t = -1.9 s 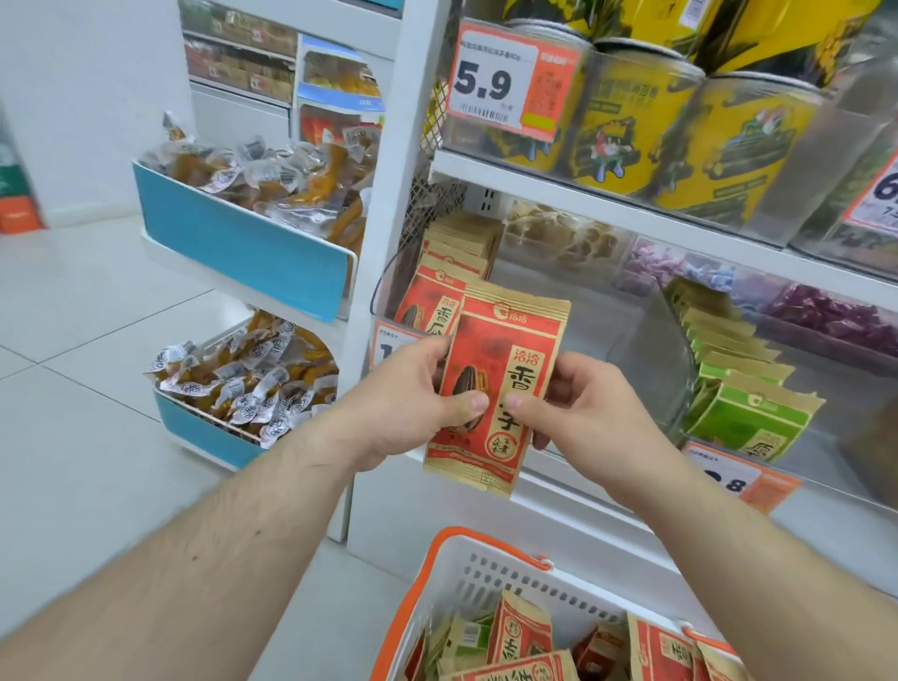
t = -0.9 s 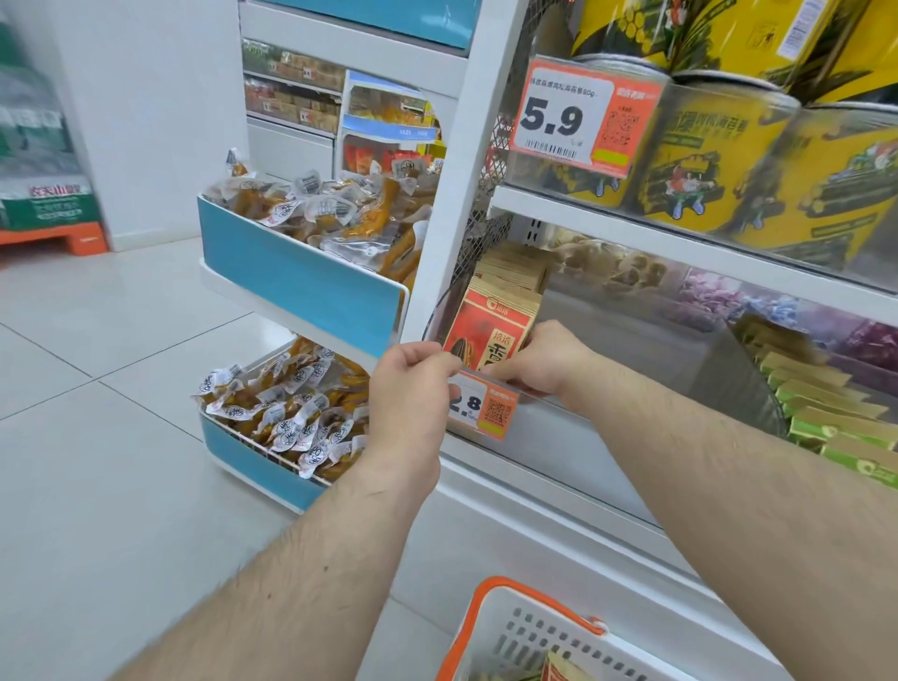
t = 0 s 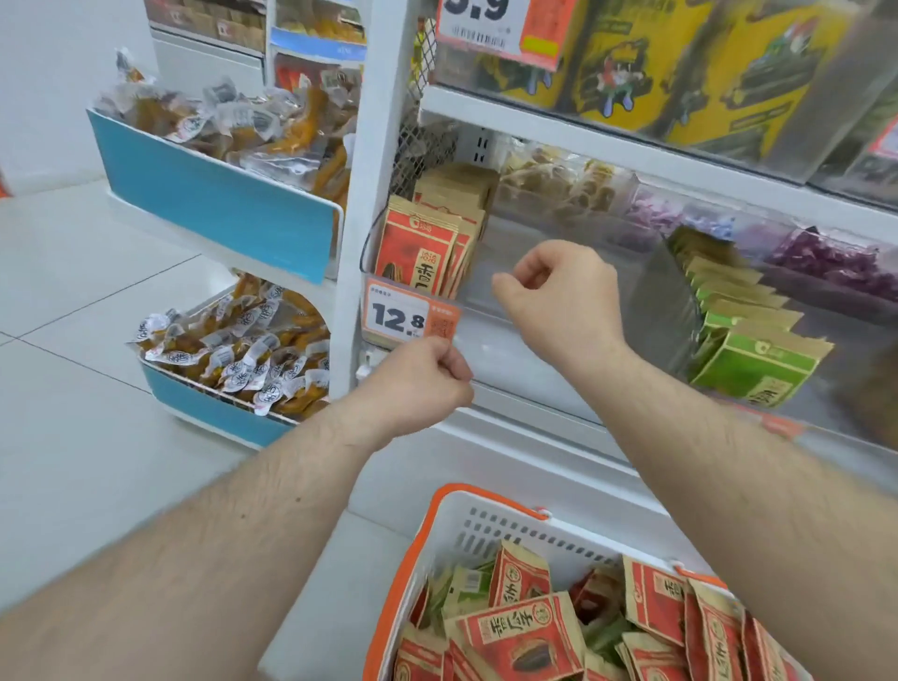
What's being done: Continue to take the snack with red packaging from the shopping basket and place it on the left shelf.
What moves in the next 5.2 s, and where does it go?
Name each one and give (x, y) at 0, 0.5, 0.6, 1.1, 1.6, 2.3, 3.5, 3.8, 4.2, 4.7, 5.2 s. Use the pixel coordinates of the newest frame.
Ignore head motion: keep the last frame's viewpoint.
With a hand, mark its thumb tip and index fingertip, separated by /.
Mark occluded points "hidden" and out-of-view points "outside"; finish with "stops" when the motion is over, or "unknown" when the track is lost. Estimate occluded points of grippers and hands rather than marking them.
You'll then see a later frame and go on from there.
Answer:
red sunflower seed packet: (519, 642) (519, 642) (511, 657) (545, 544) (532, 477) (546, 266) (416, 239) (425, 248) (414, 257) stops
left hand: (468, 391)/(472, 379) (521, 515)/(534, 514) (526, 527)/(540, 526) (493, 470)/(494, 479) (513, 444)/(515, 429) (366, 263)/(381, 268) (381, 283)/(393, 275) (390, 286)/(404, 279) (398, 293)/(412, 285) (400, 283)/(412, 278) (427, 327)/(438, 336)
right hand: (501, 274)/(515, 292) (527, 614)/(528, 583) outside/(518, 593) (531, 588)/(560, 512) (500, 479)/(536, 463) (531, 297)/(540, 283) (403, 296)/(411, 297) (405, 302)/(431, 266) (389, 295)/(456, 254) (442, 289)/(408, 274) (486, 270)/(491, 259)

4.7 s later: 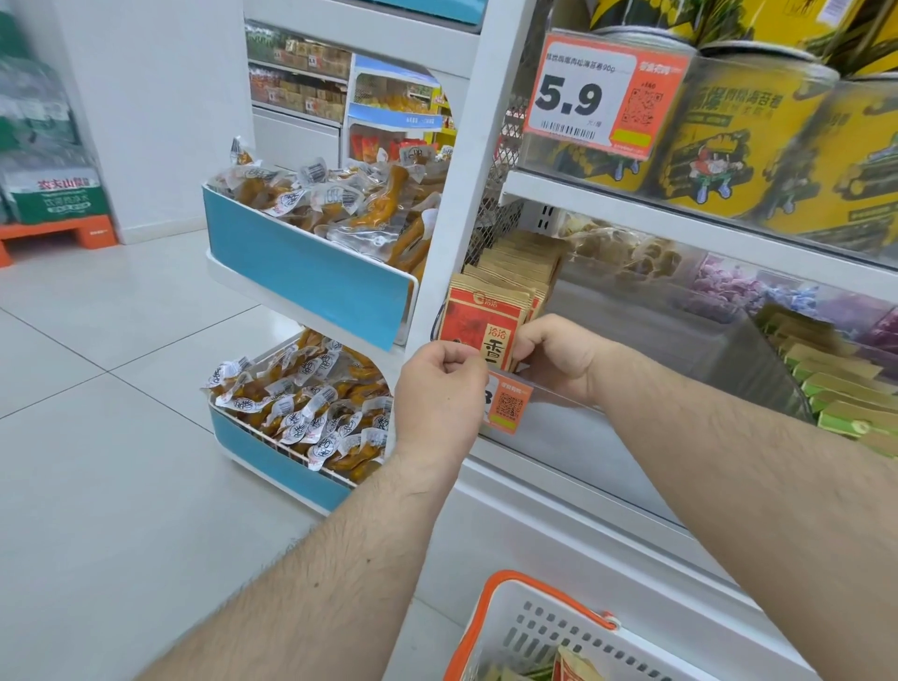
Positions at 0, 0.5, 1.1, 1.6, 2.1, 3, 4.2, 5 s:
red sunflower seed packet: (575, 668) (575, 668) (575, 668) outside outside (648, 364) (577, 296) (578, 294)
left hand: (472, 356)/(484, 352) (497, 404)/(509, 415) outside (589, 659)/(583, 654) (602, 666)/(602, 627) (558, 348)/(561, 345) (529, 356)/(456, 277) (576, 421)/(565, 381)
right hand: (513, 363)/(476, 344) (557, 343)/(561, 331) outside outside outside/(595, 534) (636, 389)/(628, 395) (586, 318)/(585, 322) (640, 320)/(626, 312)

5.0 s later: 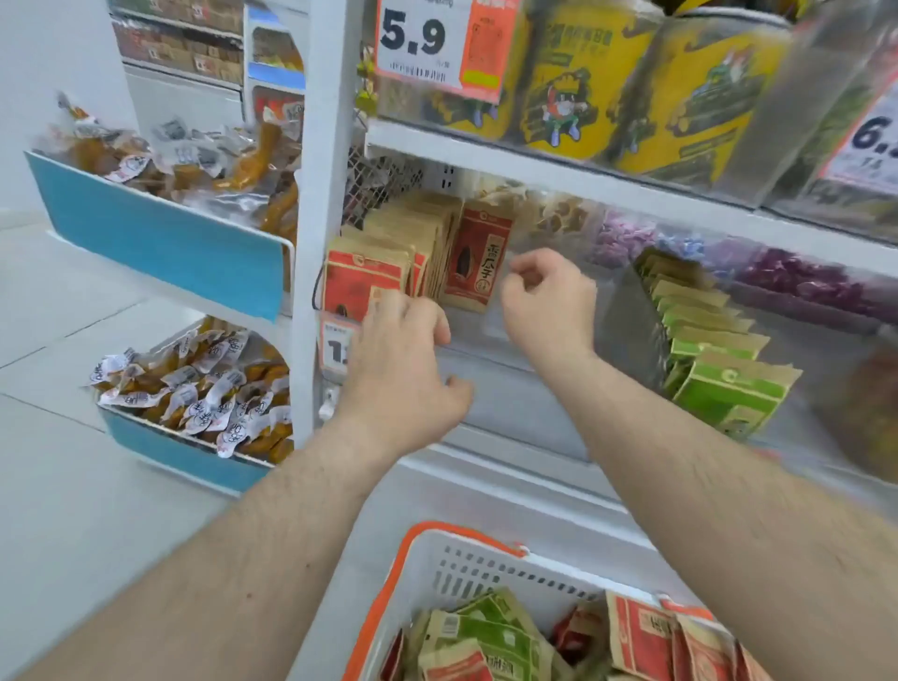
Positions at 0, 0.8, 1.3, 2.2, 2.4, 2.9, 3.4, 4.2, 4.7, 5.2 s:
red sunflower seed packet: (456, 664) outside (524, 590) (496, 397) (512, 416) (523, 275) (504, 269) (476, 263) stops
left hand: (458, 378)/(441, 339) (460, 595)/(463, 590) (468, 587)/(440, 608) (485, 400)/(494, 364) (487, 421)/(503, 374) (410, 336)/(414, 320) (428, 339)/(433, 328) (440, 335)/(437, 323) (441, 331)/(437, 321) (468, 390)/(468, 384)
right hand: (519, 274)/(506, 267) outside (586, 552)/(577, 570) (555, 446)/(579, 432) (516, 412)/(515, 393) (537, 273)/(534, 275) (512, 274)/(512, 272) (483, 267)/(489, 273) (471, 283)/(492, 283) (509, 276)/(512, 269)

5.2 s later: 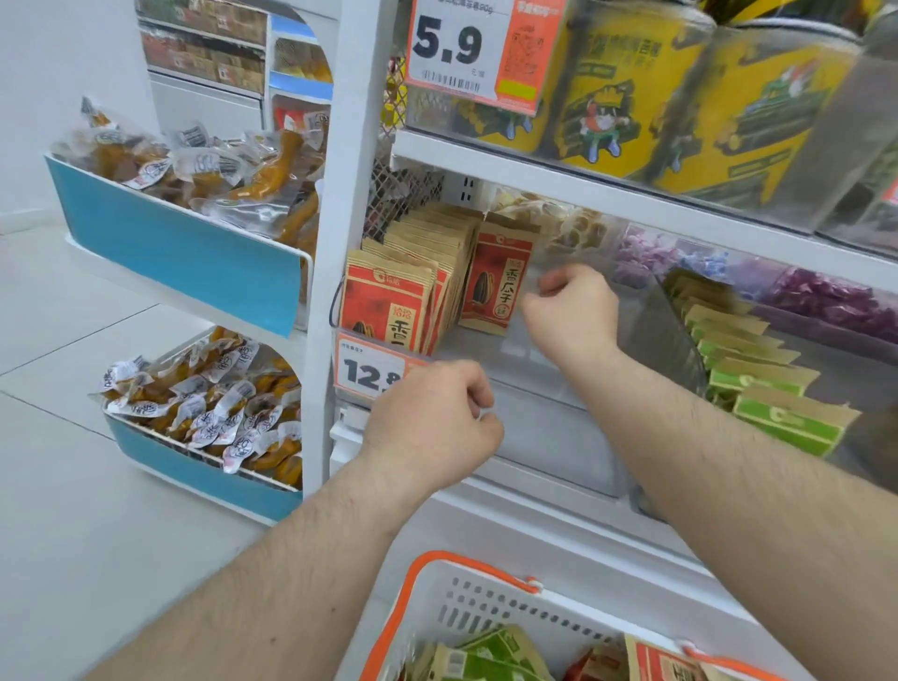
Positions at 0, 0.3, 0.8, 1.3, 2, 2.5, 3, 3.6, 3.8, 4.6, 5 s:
red sunflower seed packet: outside outside outside outside (593, 518) (569, 490) (559, 303) (502, 280) (493, 280) stops
left hand: (491, 412)/(491, 406) (499, 539)/(499, 538) (499, 609)/(496, 604) (508, 619)/(487, 632) (551, 474)/(558, 471) (523, 432)/(544, 425) (454, 355)/(441, 329) (483, 355)/(461, 355) stops
right hand: (534, 291)/(538, 285) (539, 427)/(534, 430) outside (498, 646)/(502, 661) (589, 563)/(592, 548) (559, 486)/(560, 469) (576, 328)/(571, 297) (514, 295)/(518, 293) (505, 293)/(511, 293) (494, 310)/(517, 308) (499, 309)/(520, 312)

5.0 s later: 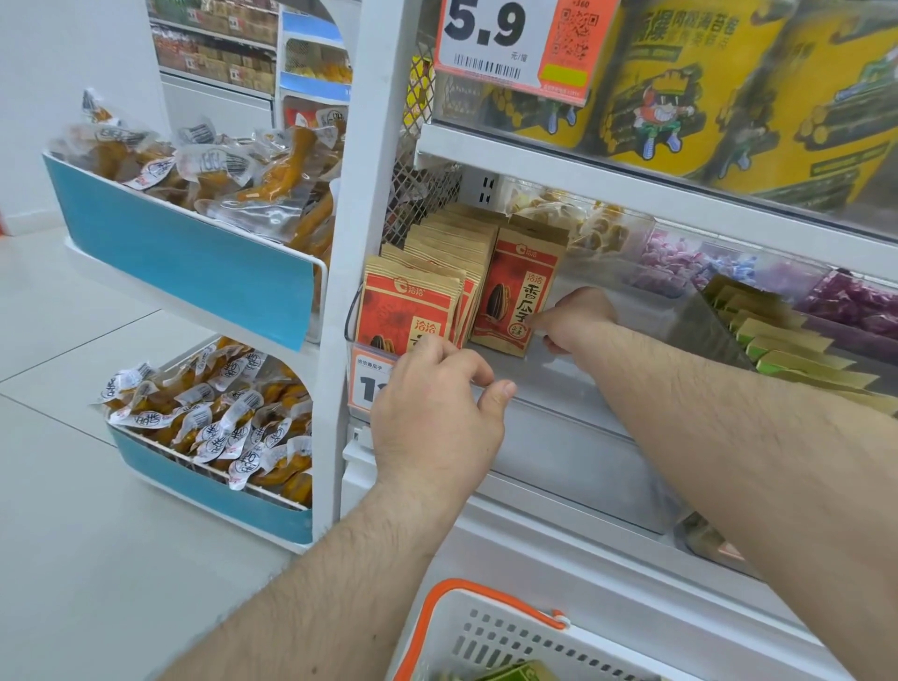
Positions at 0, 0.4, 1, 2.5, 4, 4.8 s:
red sunflower seed packet: outside outside outside (639, 526) (512, 297) (513, 303)
left hand: (513, 371)/(493, 371) (548, 466)/(540, 451) outside/(530, 667) (560, 506)/(566, 465) (488, 367)/(477, 367) (516, 468)/(503, 476)
right hand: (524, 318)/(547, 322) (576, 333)/(577, 332) outside (618, 507)/(616, 489) (508, 310)/(524, 318) (587, 343)/(595, 348)

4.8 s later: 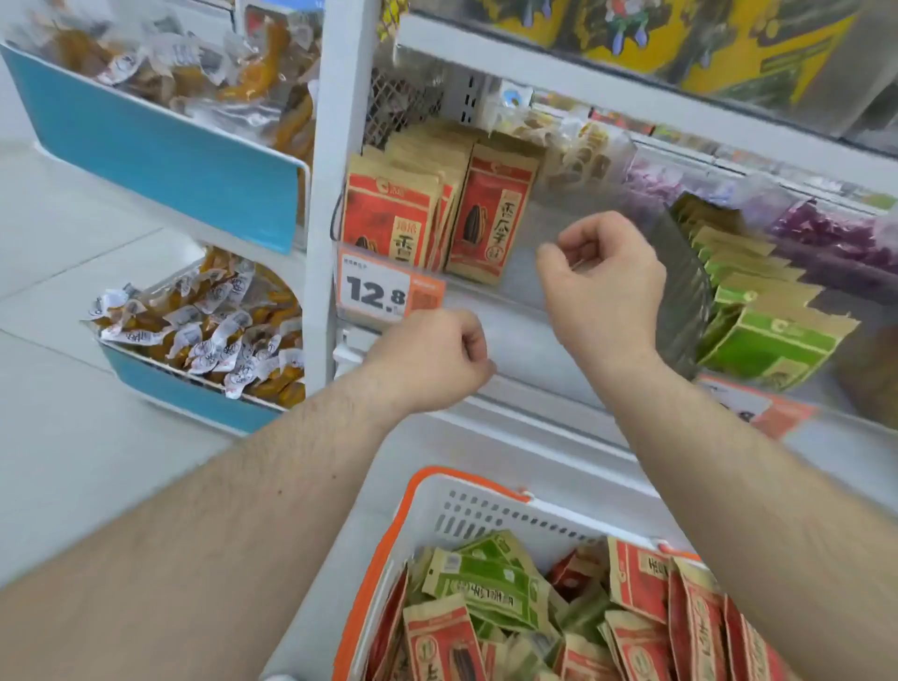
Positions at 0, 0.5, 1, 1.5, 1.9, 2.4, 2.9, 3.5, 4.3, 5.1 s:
red sunflower seed packet: (445, 644) outside (449, 663) (480, 597) (524, 480) (611, 314) (537, 202) (487, 226) (487, 225) (502, 244)
left hand: (489, 362)/(476, 365) (492, 530)/(476, 514) (478, 514)/(457, 496) (483, 544)/(462, 532) (517, 483)/(516, 477) (537, 352)/(535, 331) (468, 280)/(452, 264) (471, 282)/(456, 276) (471, 280)/(459, 269) (517, 576)/(503, 548)
right hand: (553, 245)/(560, 247) outside/(461, 678) (418, 644)/(434, 639) (489, 625)/(476, 456) (564, 510)/(616, 394) (582, 347)/(591, 320) (537, 219)/(545, 213) (488, 246)/(503, 240) (488, 246)/(532, 238) (473, 654)/(483, 659)

